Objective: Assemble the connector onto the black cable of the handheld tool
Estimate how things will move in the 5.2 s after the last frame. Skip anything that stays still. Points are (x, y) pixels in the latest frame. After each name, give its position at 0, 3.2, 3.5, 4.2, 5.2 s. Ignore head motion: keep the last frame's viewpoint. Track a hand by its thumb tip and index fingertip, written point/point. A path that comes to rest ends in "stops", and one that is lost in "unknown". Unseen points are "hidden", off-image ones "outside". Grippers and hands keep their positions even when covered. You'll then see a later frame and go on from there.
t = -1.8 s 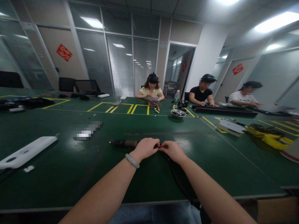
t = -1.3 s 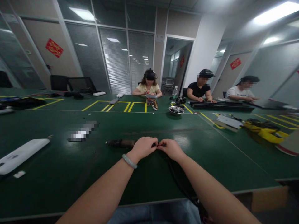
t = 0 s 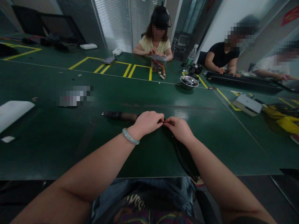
black handheld tool with cable: (134, 118) hidden hidden (145, 116) (140, 113)
left hand: (163, 123)/(162, 122) (164, 127)/(169, 122) (167, 124)/(172, 119) (162, 124)/(159, 113) (156, 118)/(157, 108)

